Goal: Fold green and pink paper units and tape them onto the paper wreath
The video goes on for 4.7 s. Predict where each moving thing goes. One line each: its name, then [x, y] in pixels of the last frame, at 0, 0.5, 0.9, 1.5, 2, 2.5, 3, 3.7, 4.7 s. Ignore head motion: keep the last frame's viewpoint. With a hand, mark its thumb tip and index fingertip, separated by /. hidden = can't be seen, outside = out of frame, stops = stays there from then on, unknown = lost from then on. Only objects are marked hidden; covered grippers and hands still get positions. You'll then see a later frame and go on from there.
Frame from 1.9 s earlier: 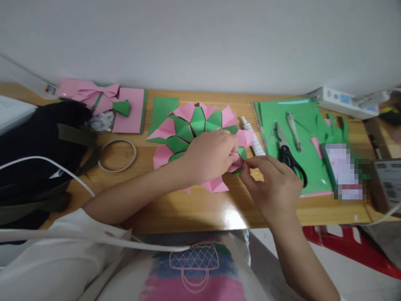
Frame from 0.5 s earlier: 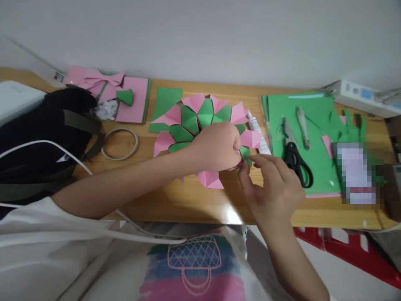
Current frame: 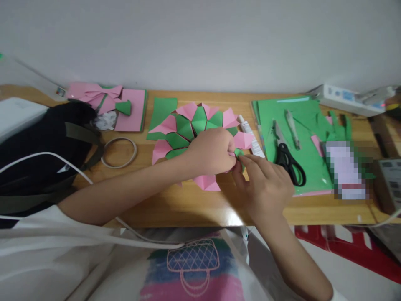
pink and green paper wreath: [200, 145] [201, 147] [202, 147] [204, 148] [204, 148] [204, 147] [205, 144] [206, 142] [209, 143]
folded green paper unit: [239, 156] [242, 155] [242, 155] [243, 160] [241, 156] [241, 156] [240, 163] stops
right hand: [241, 160]/[239, 159] [244, 159]/[242, 165] [245, 159]/[243, 164] [245, 160]/[246, 158] [242, 161]/[241, 163] [243, 162]/[243, 165] [247, 161]/[246, 162] [243, 158]/[237, 160] [234, 166]/[250, 152]

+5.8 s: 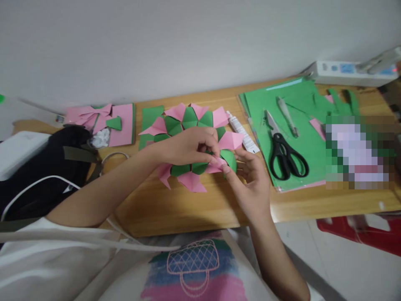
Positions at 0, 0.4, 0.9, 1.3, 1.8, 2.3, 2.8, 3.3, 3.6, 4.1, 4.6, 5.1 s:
left hand: [221, 162]/[216, 163] [219, 162]/[216, 163] [218, 163]/[215, 164] [219, 163]/[215, 165] [216, 162]/[210, 164] [212, 157]/[209, 161] [215, 156]/[210, 161] stops
right hand: [223, 167]/[234, 153] [225, 166]/[231, 155] [224, 166]/[232, 154] [223, 170]/[230, 155] [233, 165]/[232, 154] [231, 167]/[232, 154] [226, 168]/[229, 154] stops

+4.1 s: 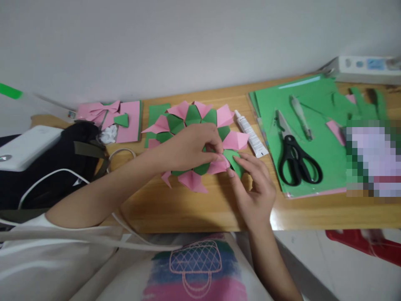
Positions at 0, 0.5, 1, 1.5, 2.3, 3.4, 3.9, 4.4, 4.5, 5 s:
right hand: [230, 171]/[233, 159] [231, 172]/[233, 158] [232, 170]/[233, 159] [233, 171]/[233, 157] [238, 168]/[241, 150] [242, 154]/[235, 156] [233, 160]/[232, 157] [231, 161]/[231, 156] [231, 162]/[231, 157] [230, 163]/[231, 160]

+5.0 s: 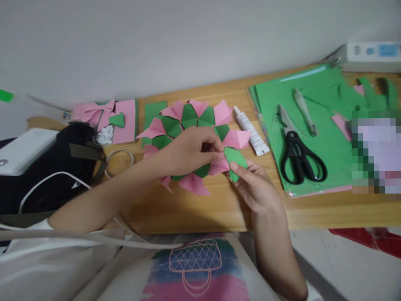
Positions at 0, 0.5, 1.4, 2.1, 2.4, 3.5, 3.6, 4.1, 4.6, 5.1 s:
pink and green paper wreath: [192, 145] [193, 146] hidden [188, 143] [186, 144] [173, 150] [172, 150] [177, 145] [179, 141] [183, 138]
folded green paper unit: [235, 162] [235, 164] [231, 169] [223, 170] [219, 170] [198, 177] [197, 176] [208, 170] [210, 168] [213, 162]
right hand: [229, 164]/[230, 160] [229, 165]/[230, 163] [223, 173]/[224, 164] [216, 169]/[216, 165] [211, 174]/[212, 167] [189, 170]/[202, 183] [187, 168]/[201, 182] [198, 162]/[213, 177] [208, 157]/[217, 174] [213, 156]/[215, 157]

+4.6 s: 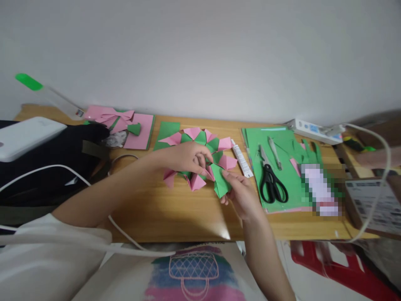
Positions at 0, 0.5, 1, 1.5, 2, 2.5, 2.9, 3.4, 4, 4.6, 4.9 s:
pink and green paper wreath: [197, 157] [200, 155] [195, 155] [199, 161] [203, 166] [199, 154] [198, 151] [197, 157] [203, 174] [202, 174] [200, 171]
folded green paper unit: [219, 180] [220, 176] [218, 176] [224, 161] [221, 165] [211, 132] [207, 128] [207, 134] [207, 167] [196, 162] [194, 153]
left hand: [206, 174]/[211, 164] [204, 168]/[204, 159] [187, 179]/[195, 169] unknown
right hand: [221, 171]/[222, 185] [223, 172]/[221, 173] [222, 172]/[220, 176] [224, 172]/[237, 156] [226, 164]/[213, 159] [211, 134]/[213, 140] [205, 131]/[216, 137] [205, 138]/[220, 141] [205, 172]/[212, 171] [201, 170]/[210, 169] [199, 163]/[207, 162]

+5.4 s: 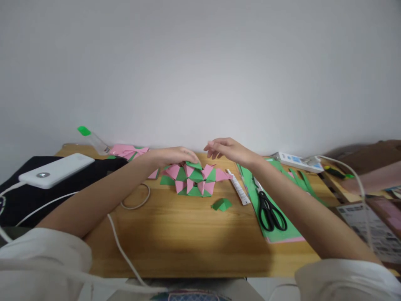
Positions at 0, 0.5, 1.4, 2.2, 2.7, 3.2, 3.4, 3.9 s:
pink and green paper wreath: [196, 179] [195, 174] [199, 166] [202, 183] [200, 184] [201, 183] [201, 180] [203, 178]
folded green paper unit: [195, 168] [199, 157] [210, 166] [206, 201] [215, 214] [212, 213] [217, 207] [212, 208]
left hand: [200, 165]/[199, 169] [202, 154]/[203, 155] [192, 196]/[191, 163] [192, 183]/[195, 181] [177, 183]/[180, 171] [181, 205]/[180, 195] [182, 196]/[182, 193] [191, 184]/[192, 185]
right hand: [205, 145]/[205, 155] [205, 162]/[204, 160] [214, 171]/[211, 166] [216, 206]/[206, 193] [221, 209]/[229, 189] [219, 209]/[218, 194] [214, 208]/[214, 192] [210, 198]/[210, 191]

